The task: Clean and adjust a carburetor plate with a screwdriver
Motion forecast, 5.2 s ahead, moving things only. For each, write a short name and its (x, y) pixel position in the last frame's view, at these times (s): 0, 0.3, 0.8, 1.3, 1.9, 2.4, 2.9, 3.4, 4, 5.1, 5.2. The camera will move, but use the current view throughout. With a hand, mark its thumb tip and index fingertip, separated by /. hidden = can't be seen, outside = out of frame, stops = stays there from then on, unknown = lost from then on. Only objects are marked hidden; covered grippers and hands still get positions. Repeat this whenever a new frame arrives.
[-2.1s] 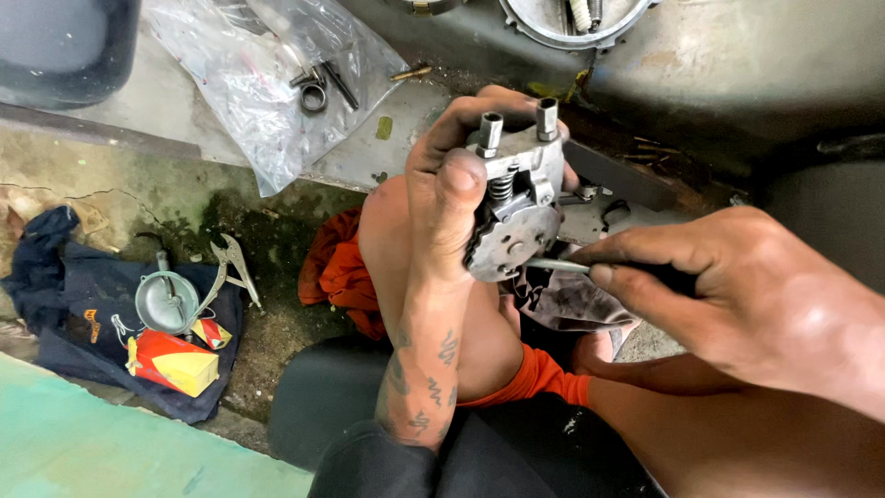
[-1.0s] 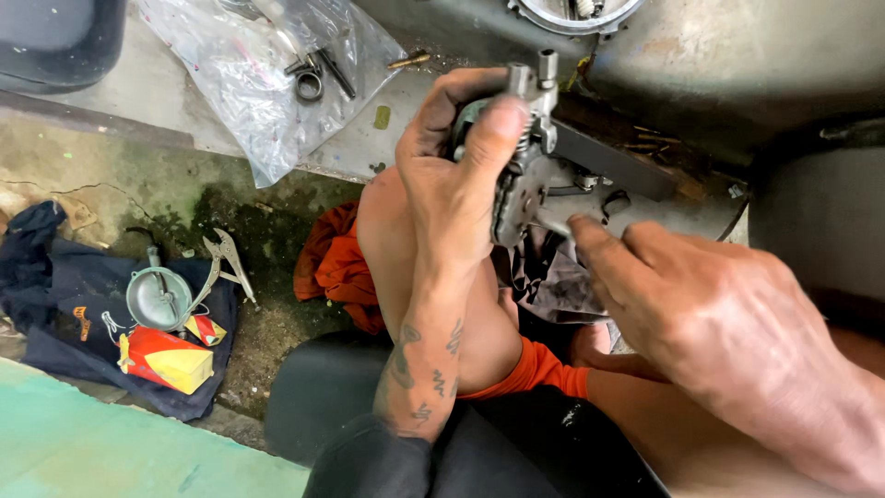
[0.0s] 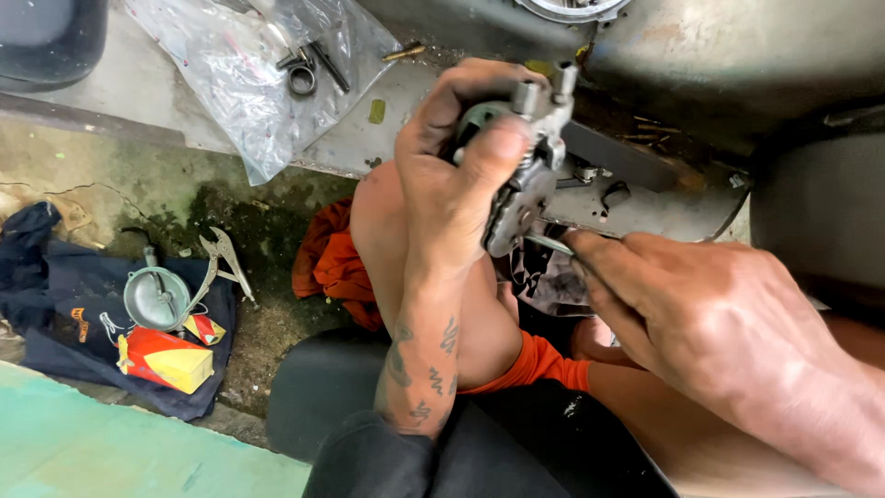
metal carburetor assembly with toothed plate: (526, 163) (514, 174) (499, 155) (486, 154) (485, 138) (509, 161) (517, 193) (511, 162) (533, 118) (474, 95) (462, 93)
black-handled flat screwdriver: (573, 253) (604, 264) (617, 249) (593, 253) (557, 246) (610, 269) (593, 281) (615, 261) (623, 117) (630, 153) (645, 125)
left hand: (517, 133)/(529, 96) (468, 122)/(517, 102) (439, 95)/(513, 105) (429, 118)/(433, 67) (421, 52)/(529, 81) (448, 93)/(548, 93) (473, 169)/(546, 116) (453, 118)/(503, 95) (474, 71)/(535, 54) (392, 82)/(456, 26) (401, 69)/(459, 33)
right hand: (599, 282)/(583, 242) (583, 279)/(566, 243) (616, 265)/(592, 230) (583, 275)/(560, 229) (575, 256)/(550, 232) (611, 286)/(594, 251) (603, 297)/(584, 260) (621, 267)/(615, 257) (557, 223)/(601, 81) (650, 123)/(689, 199) (649, 139)/(650, 183)

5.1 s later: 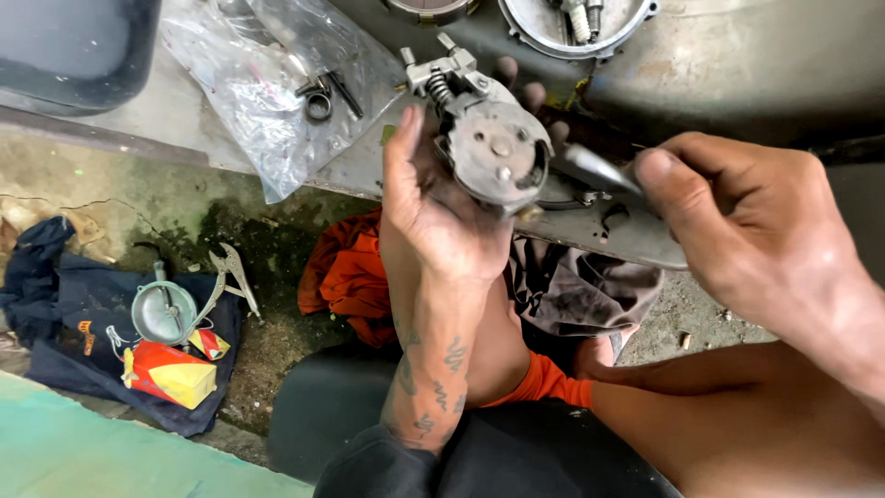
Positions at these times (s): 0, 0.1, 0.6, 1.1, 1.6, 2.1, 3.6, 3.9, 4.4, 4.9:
metal carburetor assembly with toothed plate: (485, 131) (475, 129) (467, 128) (470, 122) (498, 119) (503, 123) (491, 124) (508, 130) (527, 132) (541, 141)
black-handled flat screwdriver: (629, 185) (642, 160) (640, 223) (635, 225) (647, 224) (648, 234) (637, 219) (621, 228) stops
left hand: (412, 119)/(470, 71) (420, 108)/(473, 77) (422, 107)/(438, 74) (392, 112)/(496, 75) (449, 126)/(462, 73) (479, 132)/(445, 74) (496, 136)/(437, 70) (528, 144)/(455, 76) (538, 154)/(464, 81) (565, 154)/(494, 80)
right hand: (647, 159)/(684, 229) (646, 172)/(648, 213) (632, 238)/(611, 207) (636, 248)/(629, 195) (648, 246)/(635, 197) (641, 249)/(628, 202) (633, 234)/(605, 200) (622, 243)/(600, 212) (628, 243)/(615, 196) (627, 244)/(624, 209)

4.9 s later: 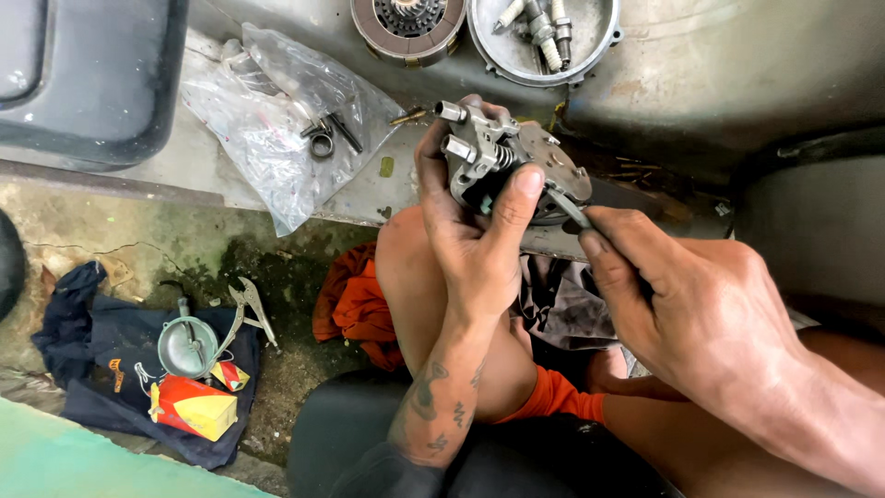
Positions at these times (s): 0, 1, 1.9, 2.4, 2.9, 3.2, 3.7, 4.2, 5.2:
metal carburetor assembly with toothed plate: (507, 163) (508, 182) (472, 184) (500, 181) (506, 181) (487, 173) (505, 174) (515, 180) (500, 186)
black-handled flat screwdriver: (595, 232) (586, 229) (570, 248) (582, 236) (583, 234) (594, 239) (602, 237) (597, 241) (650, 245)
left hand: (527, 174)/(463, 114) (531, 199)/(482, 134) (488, 199)/(438, 136) (523, 203)/(474, 137) (518, 202)/(460, 131) (514, 190)/(455, 129) (515, 177)/(490, 119) (527, 179)/(508, 126) (501, 186)/(487, 132)
right hand: (598, 250)/(594, 218) (589, 244)/(578, 232) (570, 262)/(568, 242) (586, 253)/(585, 243) (577, 249)/(598, 284) (595, 250)/(590, 210) (606, 251)/(583, 199) (601, 255)/(583, 210) (640, 255)/(614, 212)

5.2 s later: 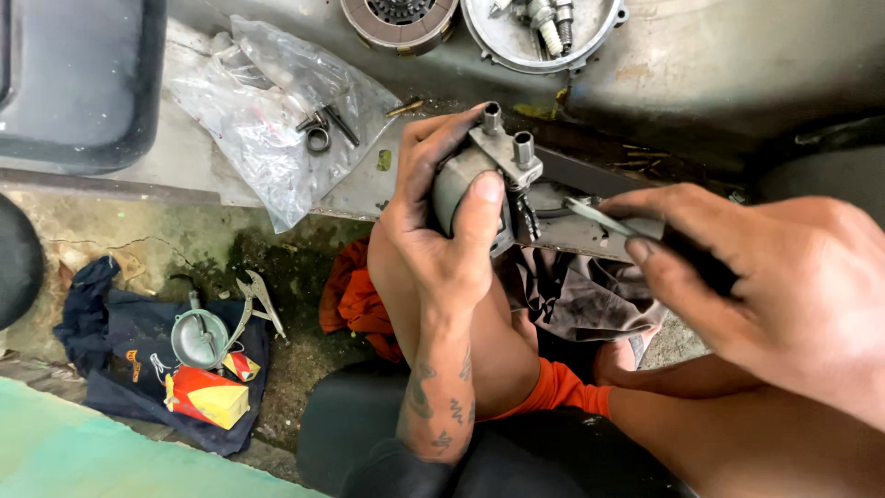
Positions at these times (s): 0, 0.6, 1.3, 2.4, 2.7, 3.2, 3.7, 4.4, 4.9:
metal carburetor assembly with toothed plate: (488, 181) (450, 189) (456, 203) (501, 235) (519, 232) (463, 230) (450, 226) (447, 219) (438, 219)
black-handled flat screwdriver: (651, 241) (613, 253) (579, 304) (602, 275) (595, 265) (586, 271) (555, 276) (558, 268) (565, 272)
left hand: (489, 181)/(473, 124) (427, 191)/(419, 135) (437, 213)/(437, 155) (515, 250)/(485, 174) (536, 242)/(497, 171) (467, 247)/(438, 168) (425, 250)/(409, 172) (425, 241)/(416, 178) (409, 236)/(399, 167)
right hand: (640, 251)/(613, 205) (621, 252)/(546, 212) (543, 315)/(632, 341) (591, 293)/(598, 268) (587, 290)/(615, 279) (581, 291)/(573, 245) (562, 297)/(569, 283) (567, 294)/(555, 258) (565, 289)/(557, 246)

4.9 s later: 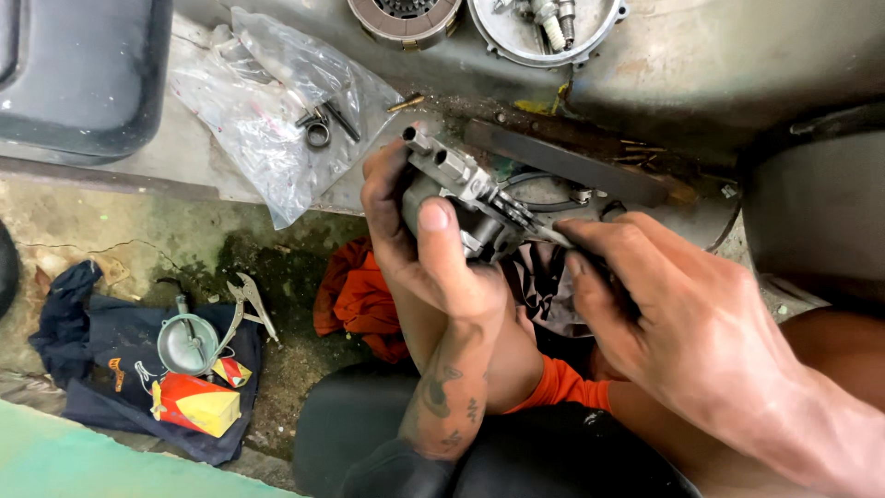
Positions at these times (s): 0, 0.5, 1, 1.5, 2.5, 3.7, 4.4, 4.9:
metal carburetor assembly with toothed plate: (463, 198) (472, 193) (470, 195) (494, 203) (484, 193) (479, 188) (483, 186) (486, 186)
black-handled flat screwdriver: (581, 255) (598, 241) (609, 246) (619, 237) (593, 248) (634, 236) (620, 247) (601, 252)
left hand: (437, 213)/(421, 147) (435, 202)/(421, 143) (424, 203)/(402, 145) (459, 218)/(445, 149) (457, 210)/(436, 148) (414, 191)/(411, 132) (410, 185)/(416, 127) (421, 193)/(419, 134)
right hand: (582, 271)/(572, 230) (598, 257)/(584, 223) (604, 253)/(603, 234) (572, 241)/(583, 242) (590, 261)/(570, 225) (619, 241)/(605, 217) (605, 258)/(589, 213) (593, 266)/(575, 226)

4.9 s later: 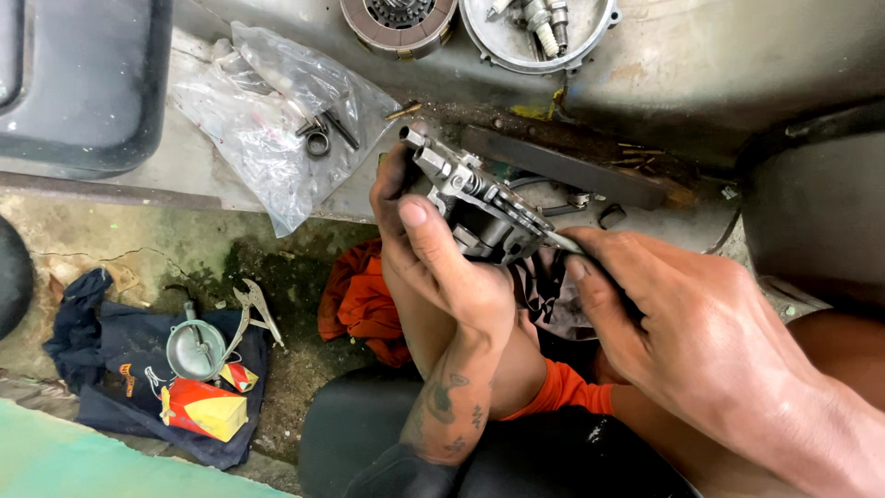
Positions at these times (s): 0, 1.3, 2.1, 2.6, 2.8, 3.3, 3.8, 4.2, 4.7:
metal carburetor assembly with toothed plate: (474, 199) (510, 168) (494, 214) (491, 224) (492, 227) (491, 228) (497, 225) (497, 228) (504, 229)
black-handled flat screwdriver: (590, 261) (644, 223) (652, 224) (650, 222) (652, 222) (640, 244) (644, 242) (642, 244) (656, 244)
left hand: (409, 207)/(409, 149) (462, 165)/(449, 104) (508, 264)/(405, 171) (493, 289)/(405, 193) (485, 296)/(404, 192) (493, 298)/(416, 189) (501, 293)/(422, 189) (509, 295)/(427, 193) (517, 296)/(433, 193)
right hand: (583, 276)/(565, 236) (614, 237)/(622, 186) (617, 230)/(622, 171) (617, 231)/(618, 177) (617, 232)/(620, 175) (631, 247)/(601, 212) (636, 252)/(611, 211) (634, 251)/(611, 219) (647, 250)/(619, 222)

